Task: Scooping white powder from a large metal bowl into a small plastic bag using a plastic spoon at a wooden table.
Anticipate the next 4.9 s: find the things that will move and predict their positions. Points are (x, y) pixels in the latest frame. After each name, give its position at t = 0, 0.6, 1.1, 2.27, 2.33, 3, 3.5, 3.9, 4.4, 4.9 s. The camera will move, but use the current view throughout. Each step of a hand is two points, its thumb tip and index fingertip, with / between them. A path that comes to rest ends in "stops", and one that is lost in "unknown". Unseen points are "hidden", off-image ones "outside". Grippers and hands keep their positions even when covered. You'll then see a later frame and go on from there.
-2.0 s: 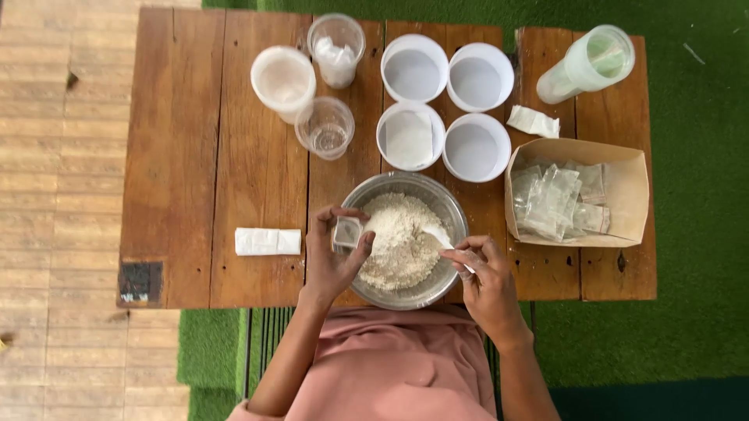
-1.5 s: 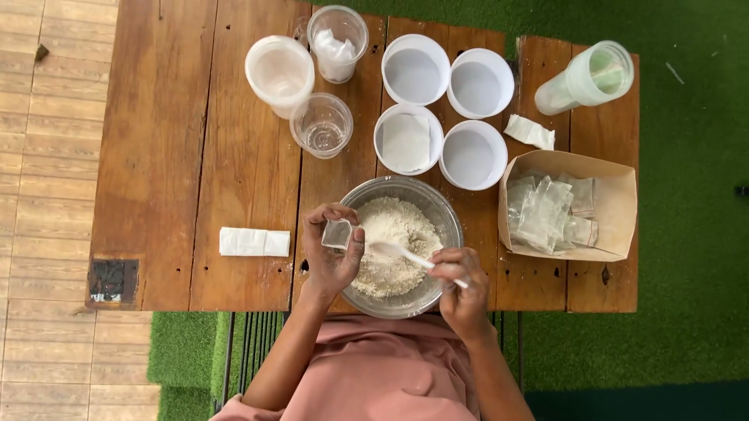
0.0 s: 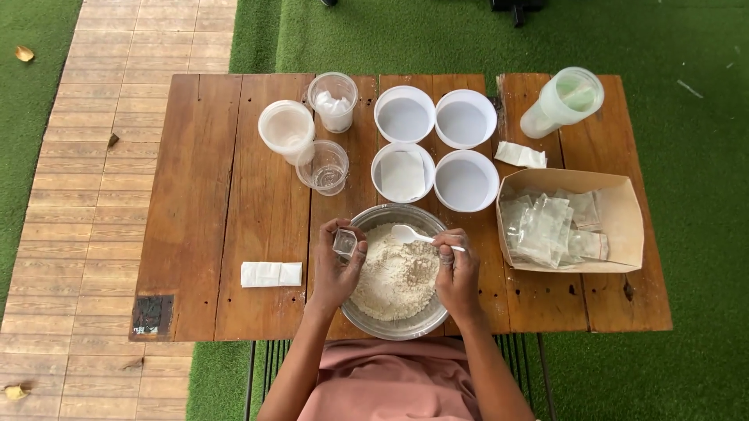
white plastic spoon: (427, 240) (435, 245) (425, 245) (397, 273) (395, 275) (425, 237) (414, 238) (445, 231) (424, 259) (400, 274)
small clear plastic bag: (344, 243) (349, 248) (363, 254) (371, 259) (371, 259) (356, 262) (357, 262) (361, 259) (374, 257) (375, 257)
left hand: (365, 241)/(350, 224) (363, 243)/(359, 229) (381, 251)/(375, 223) (389, 265)/(381, 243) (392, 268)/(381, 245) (376, 252)/(365, 247) (378, 251)/(369, 246) (379, 249)/(371, 241) (377, 259)/(377, 241) (398, 260)/(385, 241)
right hand: (446, 245)/(432, 249) (457, 249)/(444, 251) (443, 241)/(432, 248) (415, 278)/(400, 290) (414, 281)/(397, 296) (446, 242)/(435, 246) (430, 236)/(422, 243) (475, 230)/(457, 233) (450, 265)/(436, 265) (413, 291)/(406, 302)

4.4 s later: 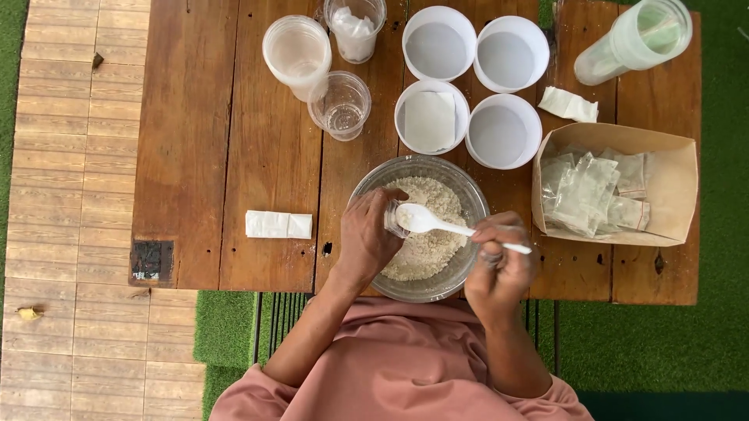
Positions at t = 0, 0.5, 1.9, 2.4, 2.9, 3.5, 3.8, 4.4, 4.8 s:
white plastic spoon: (460, 230) (431, 246) (464, 201) (462, 227) (415, 252) (445, 195) (437, 200) (450, 200) (476, 207)
small clear plastic bag: (396, 220) (399, 221) (383, 225) (386, 227) (388, 227) (380, 220) (381, 222) (369, 221) (387, 217)
left hand: (397, 221)/(401, 202) (425, 226)/(412, 204) (406, 213)/(394, 211) (402, 224)/(395, 212) (407, 226)/(400, 213) (404, 214)/(393, 209) (404, 214)/(392, 210) (395, 216)/(391, 202) (403, 212)/(397, 198)
right hand: (493, 241)/(473, 238) (448, 268)/(437, 278) (492, 198)/(474, 203) (510, 232)/(485, 229) (434, 270)/(420, 280) (471, 204)/(455, 208) (454, 205)/(442, 209) (498, 205)/(484, 203) (523, 212)/(505, 210)

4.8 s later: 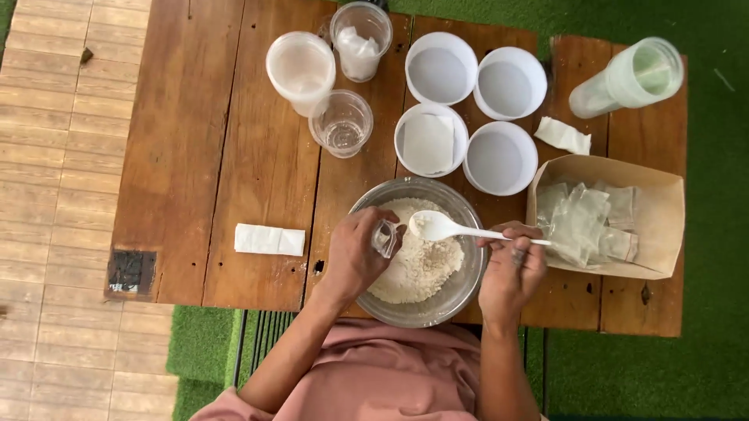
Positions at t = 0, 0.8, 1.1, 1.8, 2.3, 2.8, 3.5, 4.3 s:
white plastic spoon: (475, 233) (472, 255) (445, 225) (464, 218) (431, 258) (434, 266) (435, 215) (466, 219)
right hand: (522, 242)/(504, 237) (508, 275)/(482, 283) (467, 238)/(453, 238) (498, 227)/(479, 224) (459, 272)/(446, 274) (462, 281)/(448, 289) (455, 223)/(443, 227) (510, 228)/(488, 225)

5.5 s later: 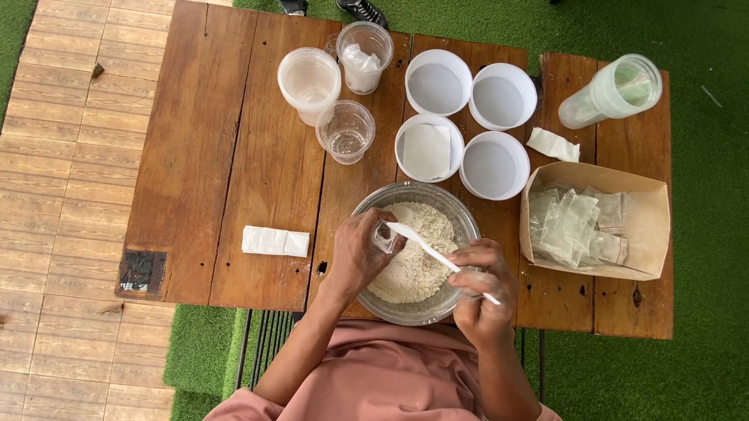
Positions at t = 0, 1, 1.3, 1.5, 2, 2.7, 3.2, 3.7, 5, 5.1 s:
white plastic spoon: (440, 258) (447, 221) (469, 223) (464, 232) (412, 258) (458, 221) (426, 218) (458, 217) (411, 260) (409, 261)
right hand: (465, 269)/(452, 279) (475, 224)/(457, 228) (510, 228)/(490, 227) (510, 239)/(487, 237) (445, 274)/(420, 274) (484, 236)/(466, 236) (439, 223)/(430, 230) (488, 221)/(469, 222) (437, 272)/(417, 274) (437, 275)/(413, 275)

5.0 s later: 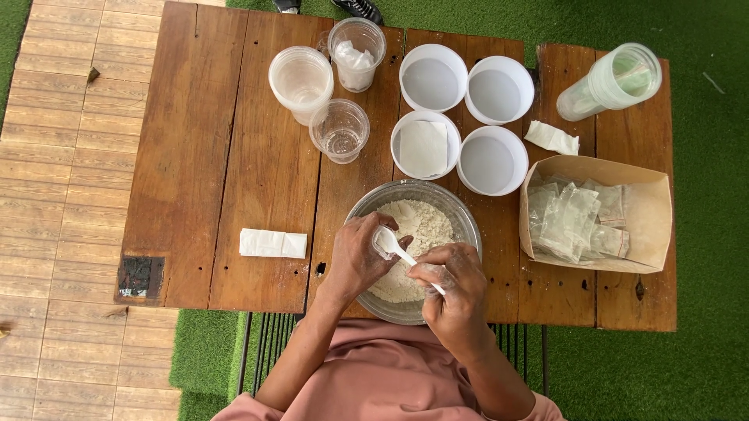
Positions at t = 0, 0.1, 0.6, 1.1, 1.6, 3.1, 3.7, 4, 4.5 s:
white plastic spoon: (408, 260) (407, 260) (398, 268) (414, 268) (474, 233) (448, 216) stops
left hand: (410, 241)/(394, 228) (411, 242)/(394, 227) (395, 249)/(397, 239) (394, 255)/(398, 236) (403, 240)/(392, 237) stops
right hand: (435, 271)/(414, 273) (435, 274)/(411, 275) (439, 284)/(396, 280) (453, 284)/(422, 289) (516, 254)/(495, 247) (474, 226)/(455, 224) stops

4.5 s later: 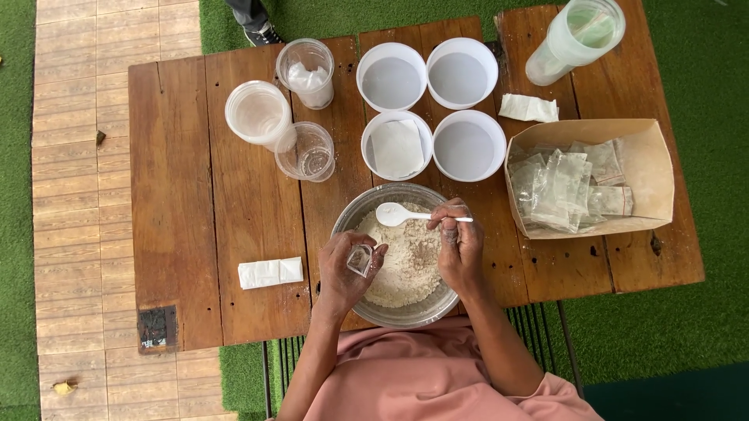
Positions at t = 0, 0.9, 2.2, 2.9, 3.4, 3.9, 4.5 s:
white plastic spoon: (421, 216) (408, 218) (402, 271) (407, 219) (426, 213) (417, 243) (380, 275)
left hand: (384, 245)/(373, 244) (377, 241)/(365, 240) (381, 240)/(363, 232) (387, 251)/(377, 245) (379, 242)/(368, 237) (377, 247)/(367, 232) (381, 242)/(366, 231)
right hand: (451, 223)/(433, 224) (422, 217)/(414, 222) (435, 288)/(411, 298) (417, 227)/(411, 231) (455, 217)/(438, 219) (454, 246)/(435, 244) (400, 284)/(386, 300)

